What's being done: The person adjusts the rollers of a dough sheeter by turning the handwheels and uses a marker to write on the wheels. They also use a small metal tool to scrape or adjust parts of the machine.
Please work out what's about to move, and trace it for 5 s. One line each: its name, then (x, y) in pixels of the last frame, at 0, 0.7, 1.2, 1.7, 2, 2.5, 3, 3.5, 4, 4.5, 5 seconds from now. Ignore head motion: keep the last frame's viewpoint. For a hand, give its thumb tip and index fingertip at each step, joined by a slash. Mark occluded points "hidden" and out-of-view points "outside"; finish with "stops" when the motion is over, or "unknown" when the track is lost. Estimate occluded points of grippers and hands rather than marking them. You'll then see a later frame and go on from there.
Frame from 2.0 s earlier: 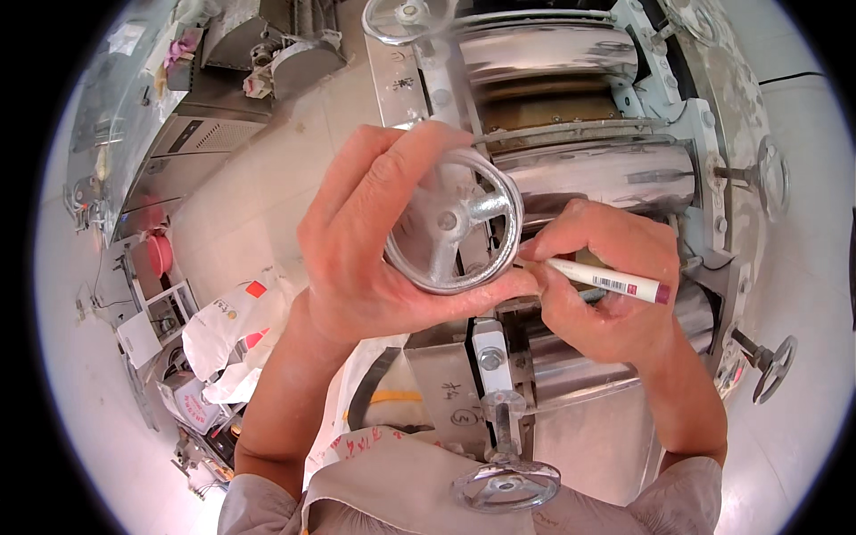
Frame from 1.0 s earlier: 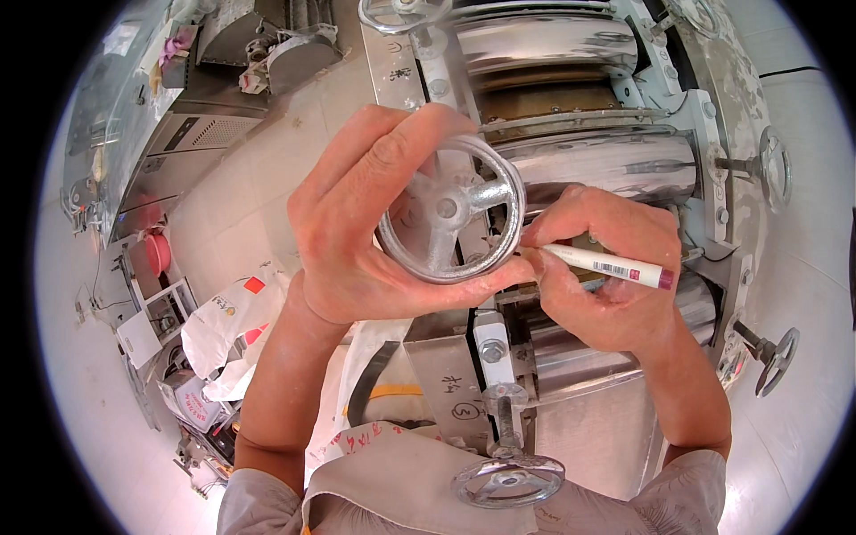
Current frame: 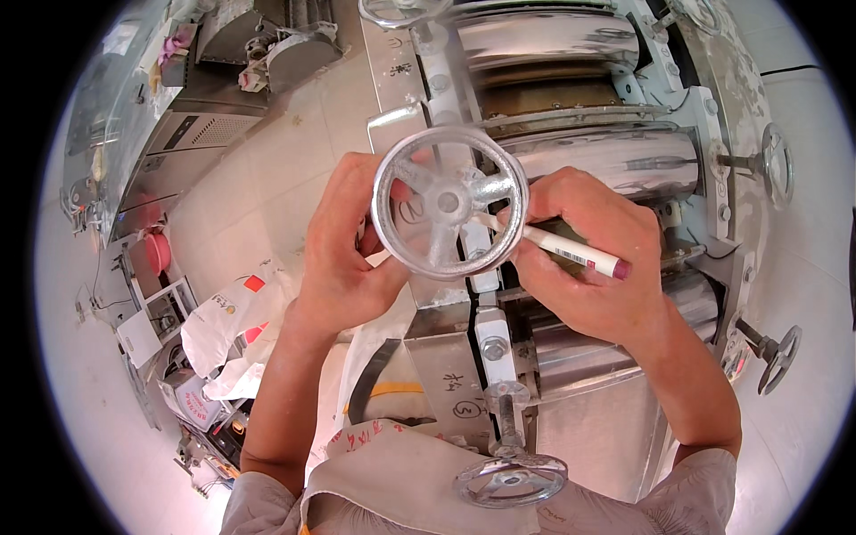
white marker with purple end: (559, 246) (582, 249) (582, 245) (583, 244) (585, 244) (585, 243) (562, 241) (587, 240) (590, 238) (585, 235) (562, 246)
left hand: (430, 245)/(404, 165) (422, 265)/(444, 239) (419, 250)/(450, 217) (422, 254)/(450, 221) (422, 260)/(450, 228) (417, 252)/(443, 223) (414, 264)/(422, 239) (416, 256)/(450, 219) (419, 256)/(458, 220) (419, 257)/(458, 224) (422, 273)/(424, 242)
right hand: (522, 243)/(525, 224) (540, 248)/(549, 233) (542, 246)/(550, 230) (544, 244)/(551, 231) (544, 243)/(550, 230) (544, 245)/(551, 229) (528, 244)/(532, 226) (549, 239)/(552, 228) (550, 237)/(553, 224) (546, 237)/(552, 222) (527, 243)/(531, 224)

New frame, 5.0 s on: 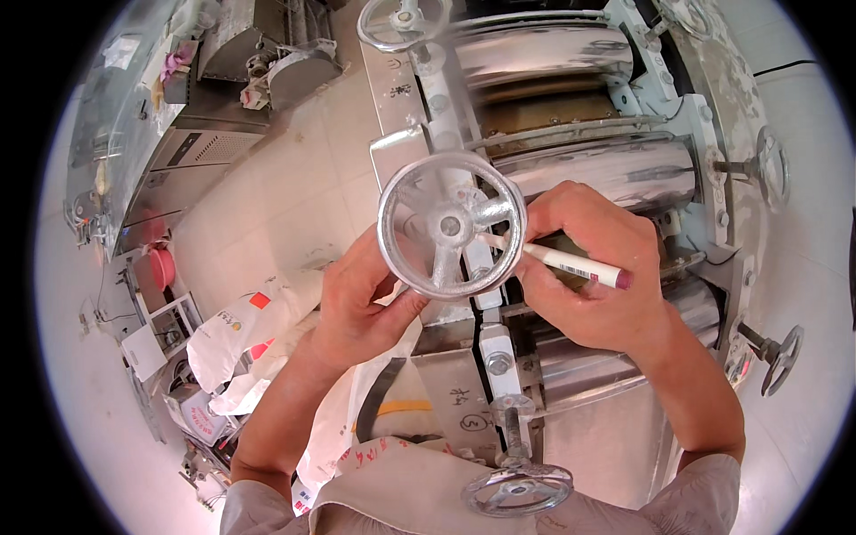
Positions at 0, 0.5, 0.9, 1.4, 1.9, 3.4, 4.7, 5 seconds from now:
white marker with purple end: (562, 261) (548, 274) (531, 299) (525, 298) (517, 309) (582, 295) (503, 313) (499, 316)
left hand: (426, 291)/(428, 260) (429, 284)/(428, 259) (432, 283)/(431, 258) (433, 285)/(429, 260) (434, 285)/(429, 258) (440, 276)/(421, 265) stops
right hand: (528, 259)/(531, 241) (516, 264)/(524, 245) (511, 274)/(517, 267) (509, 289)/(520, 279) (503, 302)/(518, 294) (539, 284)/(549, 273) (487, 284)/(492, 242) (484, 287)/(490, 244)

